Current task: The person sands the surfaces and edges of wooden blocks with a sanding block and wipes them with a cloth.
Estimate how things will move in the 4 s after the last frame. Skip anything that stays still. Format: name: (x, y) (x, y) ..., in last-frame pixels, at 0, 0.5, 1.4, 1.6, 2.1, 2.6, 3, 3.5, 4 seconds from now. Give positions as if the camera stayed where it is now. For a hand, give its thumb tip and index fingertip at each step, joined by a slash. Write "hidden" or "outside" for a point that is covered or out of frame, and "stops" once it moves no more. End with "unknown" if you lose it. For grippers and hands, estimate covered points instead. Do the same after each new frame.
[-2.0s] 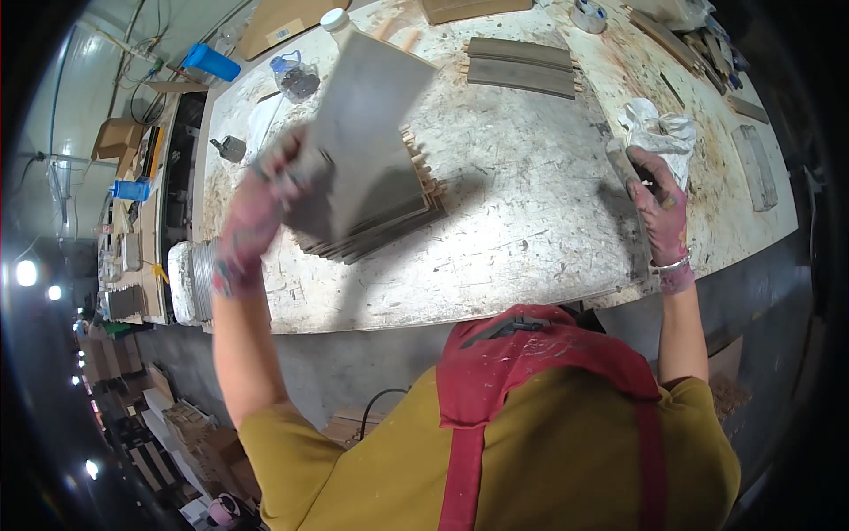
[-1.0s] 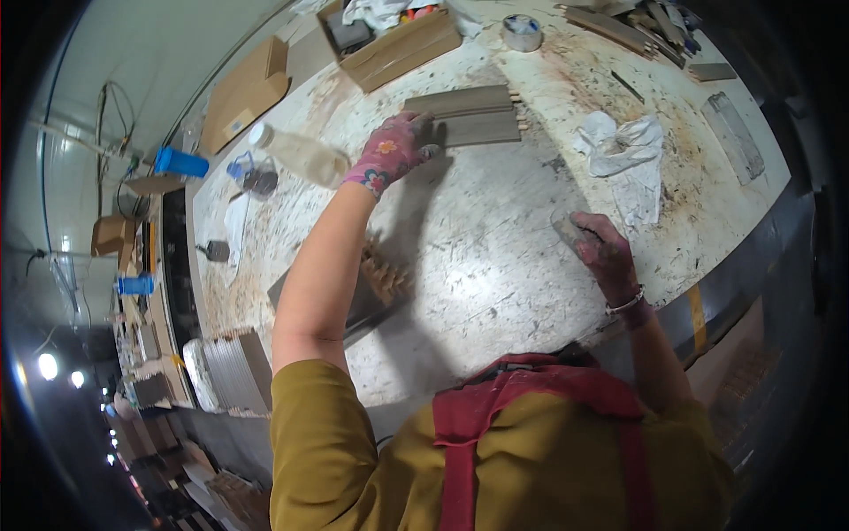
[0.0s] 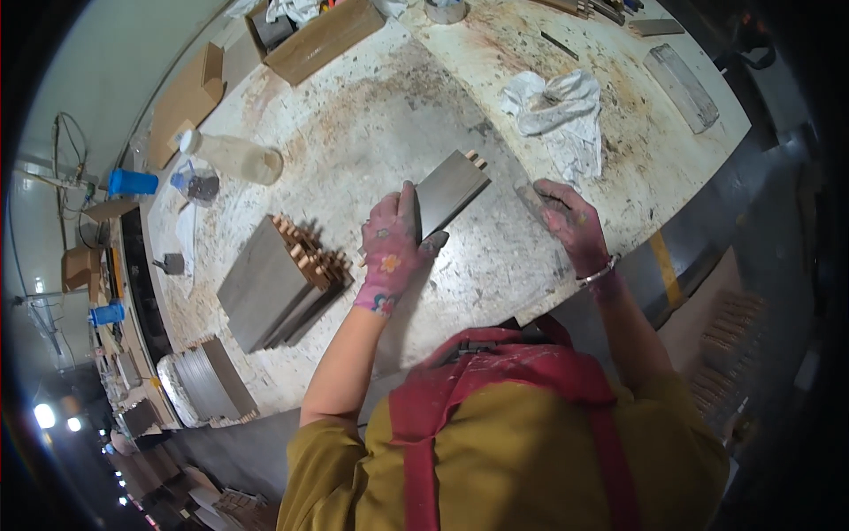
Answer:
sanding block: (532, 200) (516, 216) (538, 237) (525, 221) (408, 320) (491, 191) (498, 188) (529, 254) (386, 315)
grey wooden plank with dowels: (442, 196) (477, 254) (462, 276) (468, 269) (457, 269) (456, 265) (440, 248) (445, 256) (444, 255)
grey wooden plank with dowels: (448, 207) (416, 239) (412, 204) (399, 202) stops
left hand: (440, 239)/(408, 186) (471, 289)/(456, 249) (424, 254)/(427, 227) (486, 283)/(483, 252) (491, 277)/(484, 249) (450, 298)/(436, 256) (455, 271)/(432, 224) (456, 276)/(441, 234) (501, 300)/(487, 261)
right hand: (542, 213)/(539, 185) (522, 228)/(523, 200) (543, 247)/(543, 224) (534, 233)/(533, 209) (426, 319)/(411, 318) (507, 203)/(495, 176) (506, 196)/(504, 174) (536, 264)/(532, 240) (398, 316)/(381, 314)

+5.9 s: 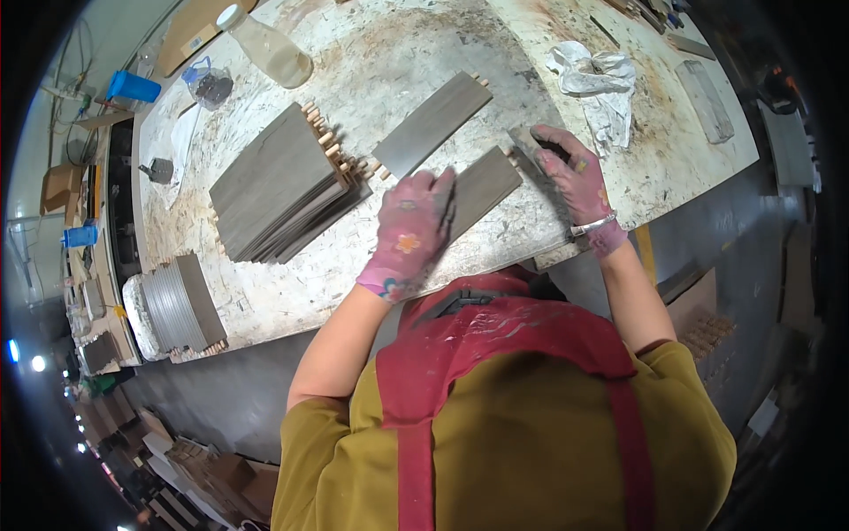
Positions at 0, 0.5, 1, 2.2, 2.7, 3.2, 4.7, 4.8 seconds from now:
sanding block: (527, 146) (406, 210) (541, 146) (550, 104) (524, 148) (533, 153) (414, 174) (421, 129)
grey wooden plank with dowels: (467, 199) (466, 199) (462, 195) (411, 186) (266, 142) (276, 130) (258, 147) (258, 147)
grey wooden plank with dowels: (432, 125) (432, 125) (432, 125) (432, 125) (432, 125) (432, 125) (485, 173) (479, 172)
left hand: (458, 205)/(453, 172) (504, 257)/(500, 219) (444, 238)/(427, 188) (334, 276)/(335, 234) (227, 195)/(223, 161) (278, 152)/(266, 112) (518, 223)/(515, 180) (516, 220)/(519, 175)
right hand: (538, 155)/(536, 132) (424, 222)/(405, 213) (550, 157)/(545, 131) (555, 114)/(556, 95) (531, 155)/(531, 133) (541, 161)/(541, 142) (431, 184)/(414, 178) (434, 151)/(425, 141)

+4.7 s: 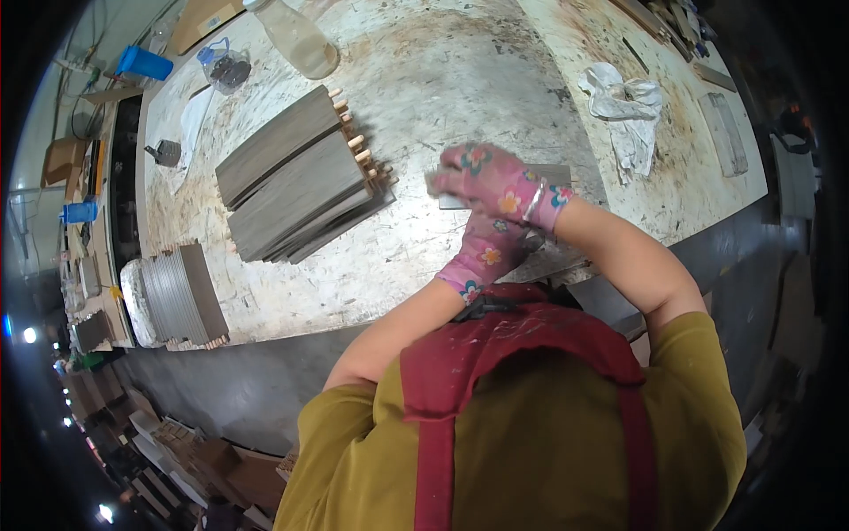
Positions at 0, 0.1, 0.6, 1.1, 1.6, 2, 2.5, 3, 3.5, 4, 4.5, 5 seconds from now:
sanding block: (438, 183) (448, 137) (602, 142) (546, 126) (474, 172) (469, 116) (455, 223) (606, 184) (625, 170) (475, 225) (574, 109) (599, 139)
grey wooden plank with dowels: (507, 187) (501, 186) (495, 154) (495, 136) (495, 176) (496, 177) (510, 172) (504, 171) (513, 171) (524, 182) (511, 179) (501, 197)
left hand: (535, 241)/(536, 198) (534, 238)/(542, 194) (478, 155)/(471, 133) (488, 167)/(498, 130) (527, 235)/(531, 191) (521, 211)/(519, 179) (464, 173)/(471, 160) (465, 168)/(471, 157) (495, 216)/(499, 162) (472, 200)/(507, 202) (462, 181)/(514, 205) (422, 222)/(414, 188)
right hand: (454, 195)/(437, 187) (459, 161)/(451, 149) (611, 145)/(606, 129) (546, 140)/(552, 118) (496, 189)/(473, 168) (479, 135)/(466, 121) (470, 235)/(453, 228) (607, 198)/(610, 179) (626, 185)/(633, 164) (491, 250)/(478, 226) (574, 120)/(574, 102) (604, 141)/(604, 126)

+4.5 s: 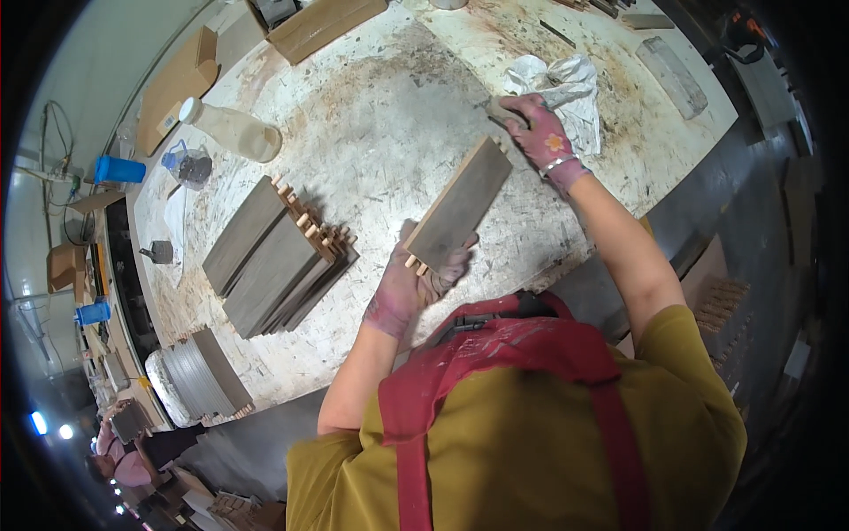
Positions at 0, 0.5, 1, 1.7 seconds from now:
sanding block: (503, 113) (536, 133) hidden hidden
grey wooden plank with dowels: (459, 203) (444, 229) (266, 265) (267, 273)
left hand: (412, 221)/(466, 228) (377, 273)/(366, 243) (212, 312)/(203, 287) (273, 320)/(234, 284)
right hand: (506, 124)/(501, 106) (541, 134)/(540, 117) (321, 265)/(267, 207) (318, 266)/(277, 231)

